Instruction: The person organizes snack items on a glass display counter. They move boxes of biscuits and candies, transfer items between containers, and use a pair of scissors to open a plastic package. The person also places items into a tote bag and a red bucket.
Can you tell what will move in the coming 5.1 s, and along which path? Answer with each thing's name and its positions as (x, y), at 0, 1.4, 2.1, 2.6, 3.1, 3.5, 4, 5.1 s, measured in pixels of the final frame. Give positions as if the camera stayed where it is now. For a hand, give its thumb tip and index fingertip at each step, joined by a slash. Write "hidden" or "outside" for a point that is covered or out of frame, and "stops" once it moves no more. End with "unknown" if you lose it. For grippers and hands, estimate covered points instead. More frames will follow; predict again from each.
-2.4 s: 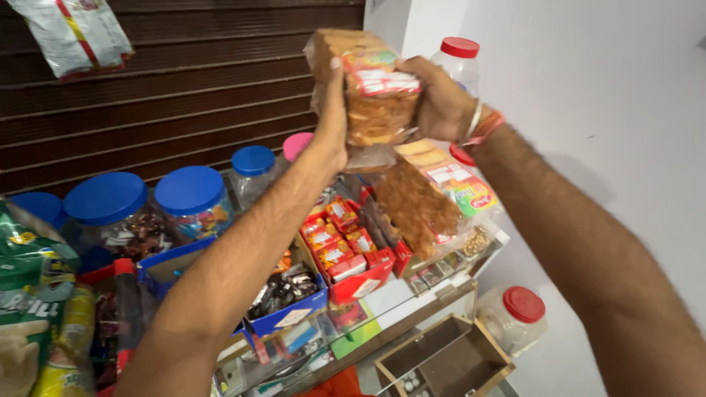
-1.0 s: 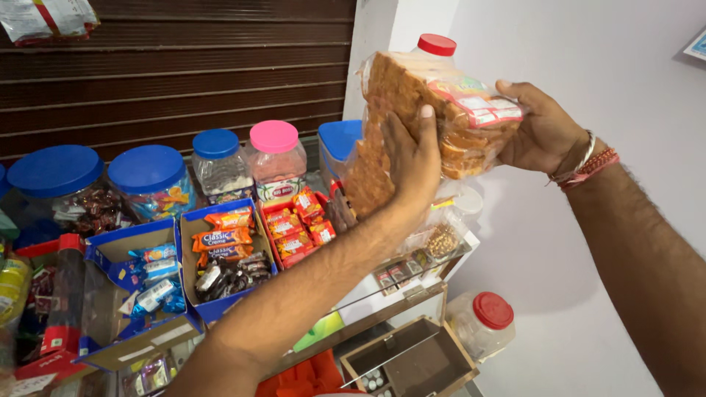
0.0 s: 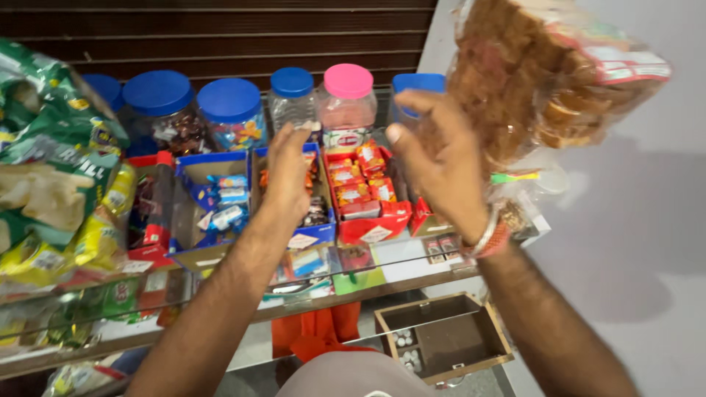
blue Elmore cardboard box: (303, 198) (303, 198) (303, 198) (303, 198) (303, 198) (303, 198) (303, 198) (301, 216)
blue box of blue snack packets: (214, 206) (214, 206) (213, 222) (213, 221) (212, 225) (212, 225) (220, 234) (203, 304)
left hand: (302, 130)/(298, 121) (225, 255)/(239, 243) (234, 281)/(242, 267) (242, 261)/(230, 245) (219, 266)/(200, 248) (229, 289)/(216, 270) (230, 291)/(225, 283) (194, 363)/(203, 349)
right hand: (393, 130)/(403, 99) (264, 244)/(262, 224) (278, 252)/(273, 224) (318, 201)/(315, 181) (289, 230)/(287, 210) (289, 243)/(290, 229) (299, 266)/(298, 248) (323, 259)/(350, 233)

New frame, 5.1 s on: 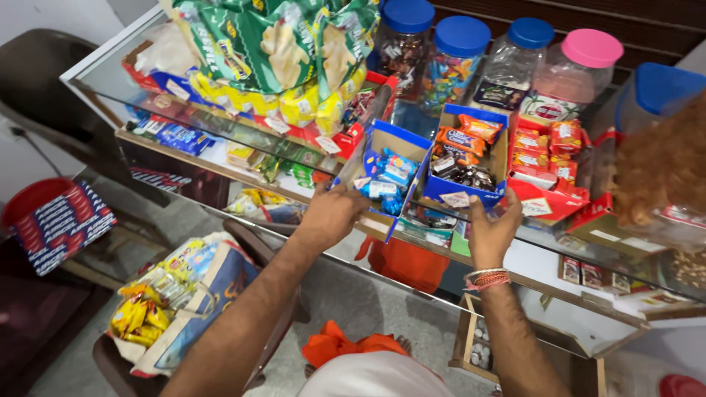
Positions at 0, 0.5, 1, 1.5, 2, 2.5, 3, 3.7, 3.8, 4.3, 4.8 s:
blue Elmore cardboard box: (468, 160) (463, 158) (455, 151) (447, 153) (449, 176) (457, 181) (456, 181) (462, 199) (465, 196) (483, 178) (481, 184)
blue box of blue snack packets: (382, 176) (393, 166) (432, 149) (413, 146) (439, 171) (435, 181) (433, 172) (483, 132) stops
left hand: (355, 214)/(364, 209) (352, 221)/(352, 214) (372, 217)/(368, 207) (335, 216)/(342, 208) (358, 232)/(357, 223) (353, 236)/(356, 228) (370, 222)/(374, 213) (411, 209)/(390, 183) (431, 218)/(407, 193) (438, 211)/(419, 168) (438, 212)/(424, 167)
right hand: (474, 201)/(509, 192) (482, 188)/(483, 198) (459, 186)/(447, 196) (465, 181)/(463, 176) (478, 208)/(472, 202) (488, 214)/(483, 212) (489, 210)/(485, 212) (496, 244)/(493, 236) (501, 248)/(496, 237) (500, 225)/(544, 187) (463, 236)/(467, 169)

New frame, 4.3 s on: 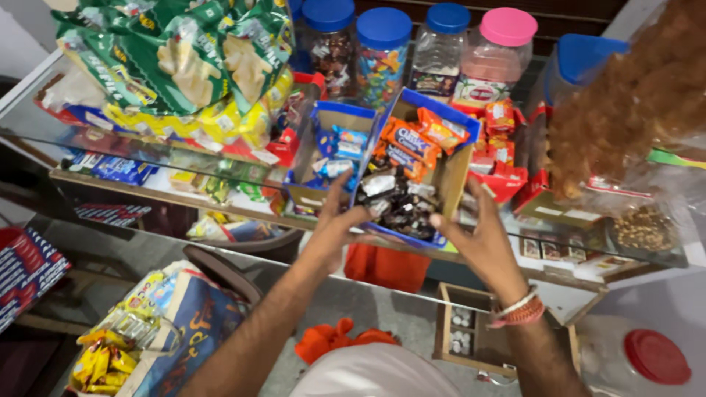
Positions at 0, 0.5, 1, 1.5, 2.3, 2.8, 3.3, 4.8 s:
blue Elmore cardboard box: (417, 171) (419, 177) (406, 169) (396, 163) (391, 144) (389, 127) (399, 141) (392, 156)
handful of dark-wrapped snacks: (385, 193) (385, 193) (384, 192) (375, 182) (430, 123) (500, 129) (530, 136) (530, 136)
bunch of orange biscuit packets: (417, 143) (417, 143) (417, 143) (417, 143) (417, 143) (417, 143) (439, 112) (413, 127)
left hand: (368, 214)/(349, 171) (367, 216)/(352, 170) (356, 206)/(339, 172) (351, 193)/(329, 158) (350, 171)/(330, 145) (345, 158)/(326, 137) (357, 165)/(338, 140) (357, 172)/(328, 157)
right hand: (432, 219)/(470, 173) (395, 236)/(389, 167) (389, 223)/(382, 171) (369, 210)/(364, 164) (414, 136)/(415, 101) (496, 128)/(505, 106) (421, 133)/(417, 88) (398, 148)/(401, 112)

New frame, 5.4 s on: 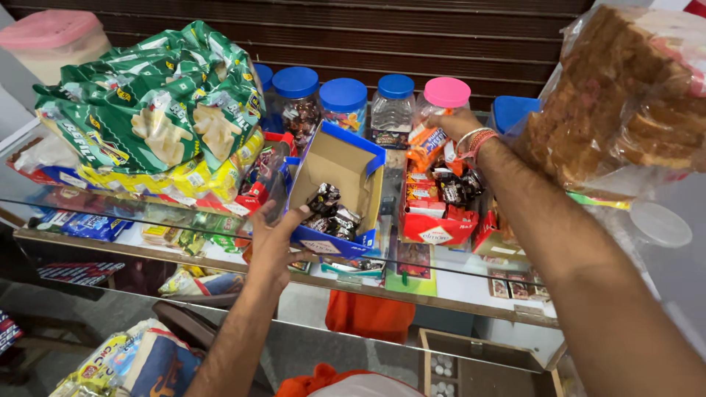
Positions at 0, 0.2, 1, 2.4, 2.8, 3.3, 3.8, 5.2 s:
blue Elmore cardboard box: (336, 190) (340, 188) (359, 187) (373, 175) (371, 177) (370, 180) (364, 183) (353, 175)
bunch of orange biscuit packets: (430, 146) (429, 151) (426, 164) (429, 169) stops
handful of dark-wrapped snacks: (331, 214) (331, 214) (331, 214) (336, 205) (337, 205) (340, 206) (355, 176) (444, 161)
left hand: (302, 211)/(274, 203) (305, 209)/(276, 201) (323, 203)/(298, 197) (324, 193)/(302, 172) (321, 189)/(298, 171) (323, 193)/(300, 173) (319, 194)/(297, 184) (312, 182)/(292, 184)
right hand: (428, 124)/(430, 122) (429, 130)/(431, 128) (430, 142)/(441, 124) (343, 223)/(335, 185) (343, 231)/(330, 184) (343, 228)/(335, 185) (353, 190)/(358, 160) (449, 159)/(468, 148)

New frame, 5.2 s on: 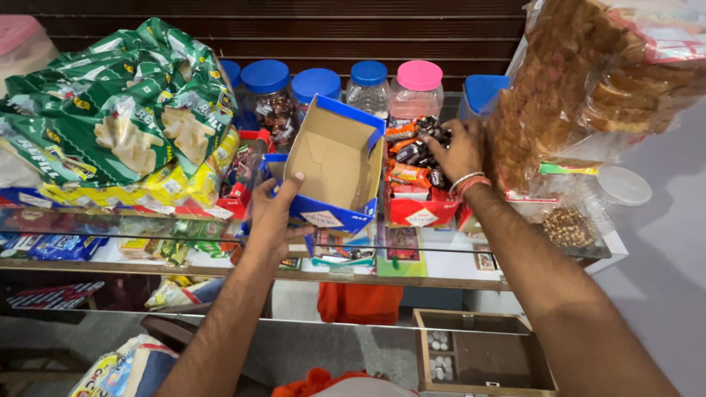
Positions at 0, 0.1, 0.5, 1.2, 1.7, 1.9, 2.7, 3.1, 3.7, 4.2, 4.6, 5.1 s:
blue Elmore cardboard box: (336, 165) (339, 163) (335, 166) (182, 161) (157, 239) (119, 260) outside outside outside outside outside outside
blue box of blue snack packets: (271, 171) (271, 171) (271, 171) (282, 210) (276, 208) (242, 228) outside outside outside outside outside outside
left hand: (297, 176)/(275, 181) (300, 176)/(280, 179) (296, 178)/(278, 181) (120, 221)/(124, 214) (77, 288)/(86, 280) (50, 326)/(56, 311) outside unknown
right hand: (429, 141)/(445, 129) (429, 145)/(445, 134) (432, 154)/(457, 128) (284, 257)/(293, 221) (296, 246)/(314, 244) (273, 268)/(294, 263) outside outside outside outside outside outside

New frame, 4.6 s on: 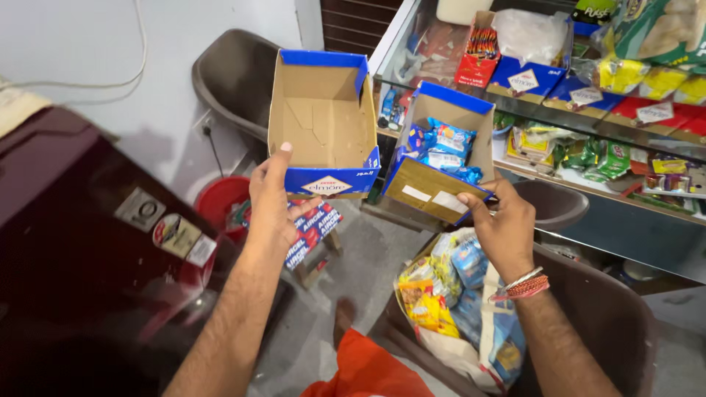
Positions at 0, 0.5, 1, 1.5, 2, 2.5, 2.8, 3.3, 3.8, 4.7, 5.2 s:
blue Elmore cardboard box: (323, 124) (358, 23) (387, 23) (399, 17) (416, 24) (423, 28) (422, 26) outside (420, 5) stops
blue box of blue snack packets: (441, 152) (434, 71) (432, 62) (434, 61) (456, 60) (468, 44) stops
white translucent plastic bag: (529, 36) (529, 36) (529, 36) (529, 36) (529, 36) (529, 36) (529, 36) (524, 22) (526, 31) outside outside
left hand: (283, 147)/(288, 159) (324, 20)/(333, 40) (362, 9)/(365, 31) (378, 11)/(379, 24) (396, 12)/(392, 29) (403, 21)/(397, 40) (404, 20)/(395, 27) (441, 7)/outside (442, 15)/outside outside outside
right hand: (463, 195)/(478, 192) (441, 96)/(454, 94) (438, 76)/(449, 75) (440, 72)/(447, 72) (459, 74)/(475, 64) (476, 56)/(492, 44) (495, 48)/(528, 39) (522, 45)/(541, 35) (523, 32)/(558, 35) outside (519, 51)/(557, 44)

